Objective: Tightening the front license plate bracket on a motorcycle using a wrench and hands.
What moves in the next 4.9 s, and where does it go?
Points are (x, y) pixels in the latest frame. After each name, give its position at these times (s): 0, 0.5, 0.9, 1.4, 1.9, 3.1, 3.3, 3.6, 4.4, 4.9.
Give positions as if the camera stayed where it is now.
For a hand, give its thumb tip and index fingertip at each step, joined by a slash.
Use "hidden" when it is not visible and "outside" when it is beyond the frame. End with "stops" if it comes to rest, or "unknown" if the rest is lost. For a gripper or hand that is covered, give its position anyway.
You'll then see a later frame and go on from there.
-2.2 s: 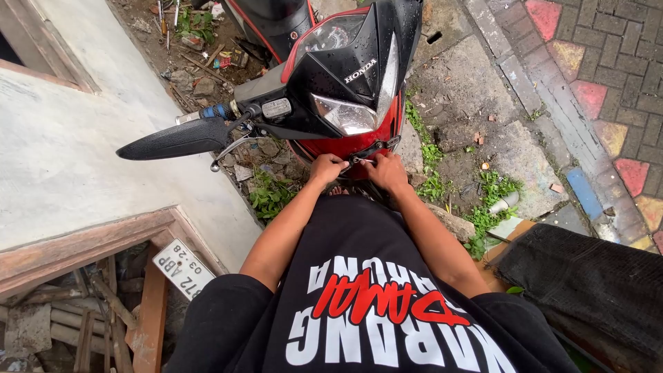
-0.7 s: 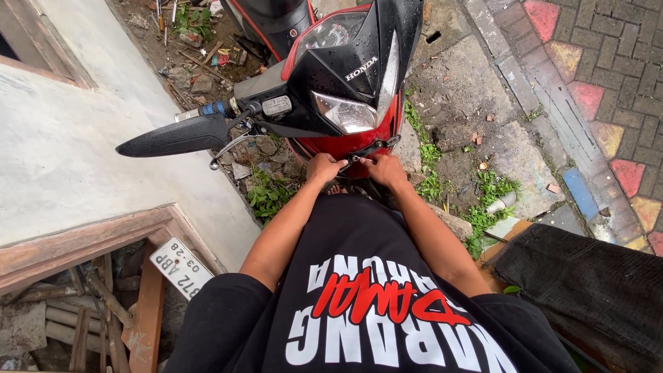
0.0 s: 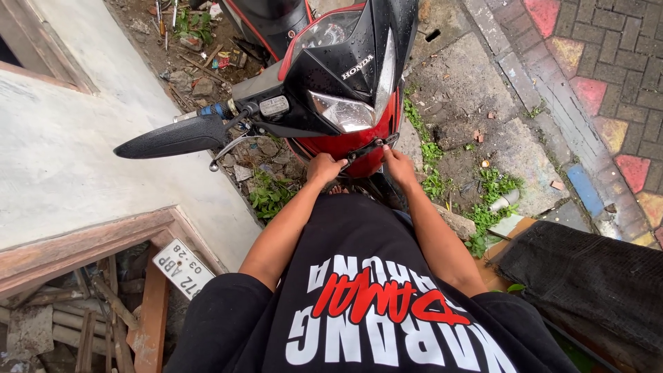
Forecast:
silver metal wrench: (386, 149) (389, 145) (379, 154) (383, 150) (388, 146) (390, 157) (391, 161) (398, 160) stops
left hand: (345, 161)/(337, 167) (346, 160)/(337, 167) (346, 161)/(337, 167) (346, 160)/(336, 166) (344, 160)/(337, 168) (347, 161)/(336, 167) (347, 161)/(337, 166) (351, 161)/(339, 167) (368, 203)/(365, 216) (350, 229)/(348, 230)
right hand: (379, 146)/(380, 154) (386, 144)/(397, 152) (382, 152)/(364, 170) (379, 149)/(380, 166) (385, 145)/(399, 150) (391, 156)/(382, 166) (390, 162)/(383, 170) (400, 166)/(398, 158) (414, 175)/(398, 158) (400, 160)/(400, 163)

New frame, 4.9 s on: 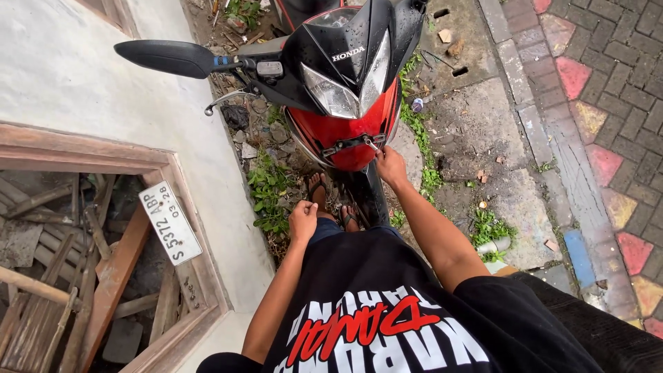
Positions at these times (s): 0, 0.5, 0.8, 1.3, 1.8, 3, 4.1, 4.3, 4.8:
silver metal wrench: (376, 150) (373, 146) (369, 148) (357, 153) (369, 146) (368, 147) (361, 150) (370, 150) (367, 142)
left hand: (314, 204)/(313, 206) (312, 184)/(313, 193) (317, 169)/(317, 163) (321, 165)/(316, 149) (321, 169)/(315, 148) (322, 168)/(316, 147) (331, 159)/(333, 151) (330, 163)/(331, 147) (337, 162)/(348, 142)
right hand: (375, 152)/(376, 156) (372, 147)/(376, 149) (366, 148)/(371, 156) (349, 154)/(351, 158) (368, 146)/(374, 155) (367, 144)/(366, 155) (362, 146)/(351, 154) (367, 149)/(372, 155) (365, 143)/(375, 147)

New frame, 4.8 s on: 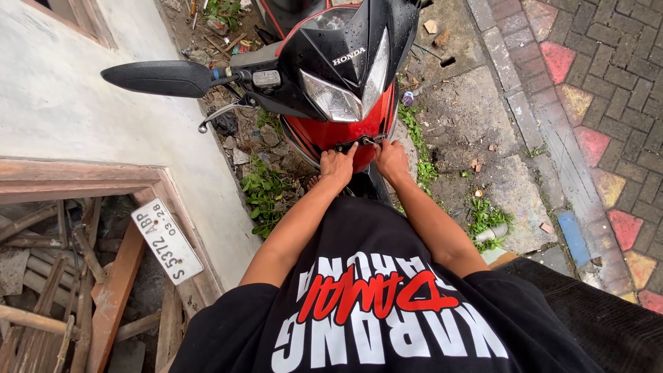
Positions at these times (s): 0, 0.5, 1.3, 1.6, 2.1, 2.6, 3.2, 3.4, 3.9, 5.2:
silver metal wrench: (374, 144) (363, 152) (376, 145) (375, 145) (366, 152) (375, 146) (376, 141) (376, 139) (365, 153) (368, 150)
right hand: (373, 145)/(382, 148) (362, 148)/(354, 156) (377, 146)/(380, 148) (377, 147)/(381, 148) (361, 156)/(357, 160) (376, 145)/(373, 152) (375, 141)/(383, 141) (375, 140)/(385, 138) (366, 153)/(358, 158) (366, 149)/(360, 153)

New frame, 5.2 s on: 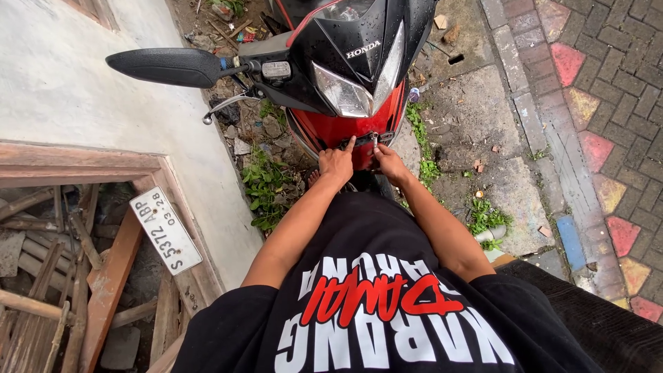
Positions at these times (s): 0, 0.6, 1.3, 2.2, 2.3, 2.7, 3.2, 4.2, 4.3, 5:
right hand: (373, 147)/(366, 151) (381, 143)/(385, 147) (373, 146)/(374, 153) (371, 147)/(359, 159) (373, 140)/(360, 152) (377, 146)/(385, 152) (381, 144)/(390, 152) (380, 145)/(387, 151) (379, 145)/(389, 150) (377, 144)/(378, 152)

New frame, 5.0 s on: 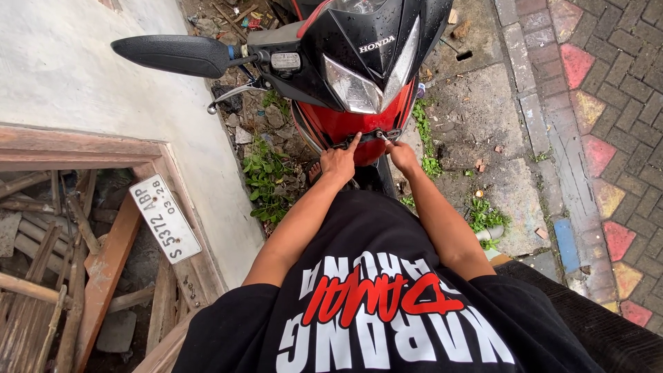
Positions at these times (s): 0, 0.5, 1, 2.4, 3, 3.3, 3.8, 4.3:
silver metal wrench: (386, 141) (386, 141) (391, 139) (390, 139) (386, 141) (386, 126) (369, 129) (388, 135)

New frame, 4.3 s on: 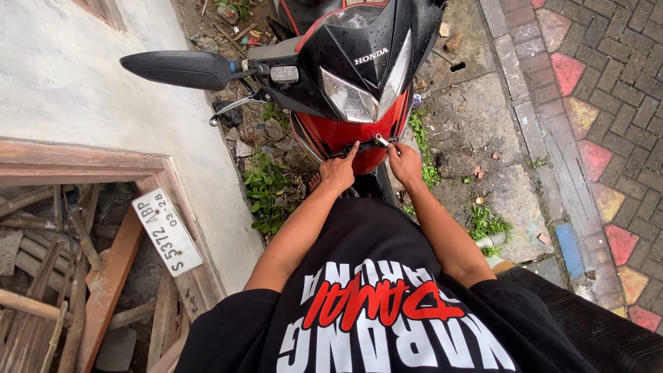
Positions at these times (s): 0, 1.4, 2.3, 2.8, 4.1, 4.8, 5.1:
silver metal wrench: (386, 143) (387, 158) (413, 192) (407, 203) (386, 152) (371, 161) (386, 151)
left hand: (346, 172)/(355, 143) (352, 177)/(356, 146) (361, 162)/(358, 146) (354, 174)/(346, 160) (352, 183)/(350, 154) (349, 174)/(350, 151) (350, 174)/(349, 152)
right hand: (388, 145)/(388, 152) (383, 160)/(380, 166) (411, 196)/(408, 200) (410, 204)/(405, 206) (386, 154)/(390, 160) (374, 155)/(362, 161) (384, 152)/(382, 157)

